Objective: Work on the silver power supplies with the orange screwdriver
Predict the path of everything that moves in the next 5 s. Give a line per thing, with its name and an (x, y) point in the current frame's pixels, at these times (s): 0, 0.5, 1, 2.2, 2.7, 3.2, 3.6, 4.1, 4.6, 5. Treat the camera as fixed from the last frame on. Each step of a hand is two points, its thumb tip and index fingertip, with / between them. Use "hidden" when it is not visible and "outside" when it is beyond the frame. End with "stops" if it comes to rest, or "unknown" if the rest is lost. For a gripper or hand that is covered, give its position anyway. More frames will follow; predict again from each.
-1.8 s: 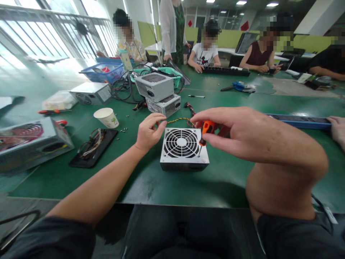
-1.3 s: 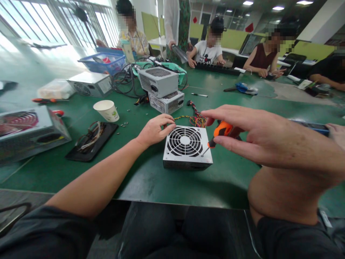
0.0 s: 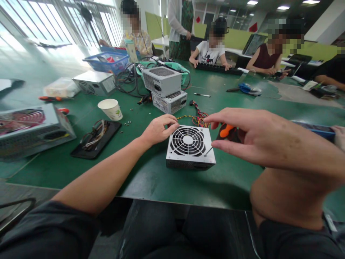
orange and black screwdriver: (224, 135) (225, 135) (229, 135) (213, 102) (178, 126) (177, 130) (178, 124) (218, 95) (213, 101) (207, 103)
left hand: (178, 125)/(179, 127) (178, 125)/(179, 127) (178, 125)/(179, 127) (176, 120)/(175, 130) (176, 122)/(170, 132) (176, 123)/(170, 132) (175, 122)/(167, 131) (176, 121)/(171, 132) stops
right hand: (213, 141)/(201, 124) (214, 143)/(208, 130) (215, 139)/(210, 131) (199, 111)/(207, 85) (171, 136)/(171, 118) (171, 140)/(167, 123) (171, 133)/(170, 118) (209, 102)/(215, 85) (206, 106)/(209, 96) (201, 111)/(201, 99)

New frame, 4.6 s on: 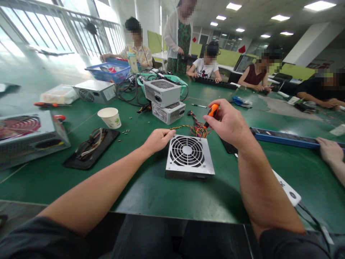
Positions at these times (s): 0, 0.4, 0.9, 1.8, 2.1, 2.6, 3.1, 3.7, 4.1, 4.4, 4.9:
orange and black screwdriver: (211, 114) (206, 116) (214, 110) (191, 120) (185, 117) (183, 114) (183, 114) (192, 110) (180, 131) (179, 133) (174, 143)
right hand: (205, 119)/(207, 109) (200, 123)/(200, 112) (205, 115)/(210, 102) (187, 126)/(187, 108) (183, 123)/(181, 99) (180, 120)/(179, 105) (181, 120)/(181, 104) (184, 121)/(187, 98) (175, 142)/(173, 123) (174, 144)/(172, 124) (174, 153)/(164, 138)

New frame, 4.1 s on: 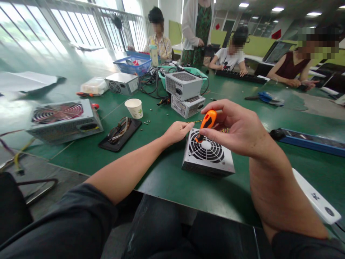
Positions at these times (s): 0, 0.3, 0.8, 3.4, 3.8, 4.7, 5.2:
orange and black screwdriver: (206, 124) (205, 126) (200, 136) (238, 119) (252, 118) (299, 123) (311, 121)
left hand: (193, 125)/(185, 135) (194, 125)/(185, 134) (195, 126)/(188, 134) (162, 110)/(157, 105) (156, 110)/(152, 107) unknown
right hand: (200, 134)/(200, 115) (199, 136)/(198, 117) (198, 146)/(190, 130) (233, 128)/(228, 111) (246, 127)/(239, 110) (286, 138)/(282, 108) (293, 143)/(293, 106)

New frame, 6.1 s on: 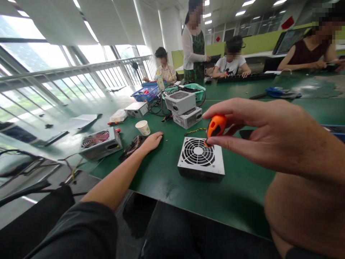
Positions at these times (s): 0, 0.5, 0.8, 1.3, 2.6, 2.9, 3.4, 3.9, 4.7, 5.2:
orange and black screwdriver: (215, 128) (216, 131) (215, 131) (215, 129) (179, 137) (175, 144) (183, 129) (194, 115) (187, 123) (192, 116)
left hand: (162, 136)/(165, 134) (165, 135)/(169, 133) (156, 137)/(159, 134) (160, 147)/(163, 147) (192, 141)/(193, 141) (189, 138)/(189, 141) (188, 133)/(190, 131) (187, 131)/(189, 130) (188, 134)/(190, 132) (189, 134)/(190, 134)
right hand: (211, 142)/(203, 120) (211, 145)/(202, 122) (210, 145)/(201, 123) (211, 142)/(203, 122) (176, 147)/(175, 134) (177, 151)/(166, 140) (182, 136)/(173, 118) (190, 120)/(190, 108) (186, 129)/(182, 119) (190, 122)/(188, 112)

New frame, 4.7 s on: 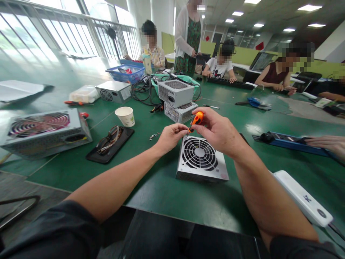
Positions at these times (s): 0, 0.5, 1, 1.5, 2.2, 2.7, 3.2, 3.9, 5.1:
orange and black screwdriver: (197, 120) (205, 113) (230, 115) (224, 120) (224, 119) (223, 117) (225, 118) (227, 117) (227, 110)
left hand: (189, 132)/(189, 130) (189, 132)/(189, 132) (188, 133)/(189, 132) (188, 133)/(190, 132) (188, 133)/(189, 132) (188, 133)/(189, 132) (188, 133)/(189, 132) (188, 133)/(189, 132) (193, 138)/(196, 132)
right hand: (194, 127)/(191, 115) (201, 120)/(201, 108) (224, 120)/(226, 115) (219, 127)/(219, 121) (220, 125)/(220, 121) (219, 124)/(221, 120) (220, 123)/(223, 120) (222, 122)/(224, 119) (217, 117)/(222, 104)

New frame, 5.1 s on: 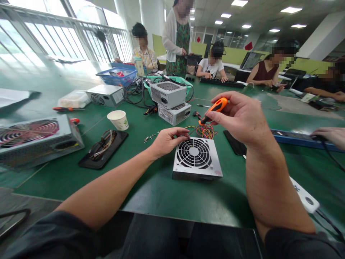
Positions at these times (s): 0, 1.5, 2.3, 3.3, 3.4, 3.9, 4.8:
orange and black screwdriver: (215, 109) (224, 108) (219, 113) (220, 114) stops
left hand: (187, 138)/(189, 132) (210, 139)/(209, 140) (207, 142)/(209, 142) stops
right hand: (206, 117)/(211, 104) (221, 115)/(217, 100) (216, 117)/(212, 104) (214, 116)/(211, 102) (216, 118)/(209, 100) (216, 117)/(211, 107) (213, 117)/(212, 109)

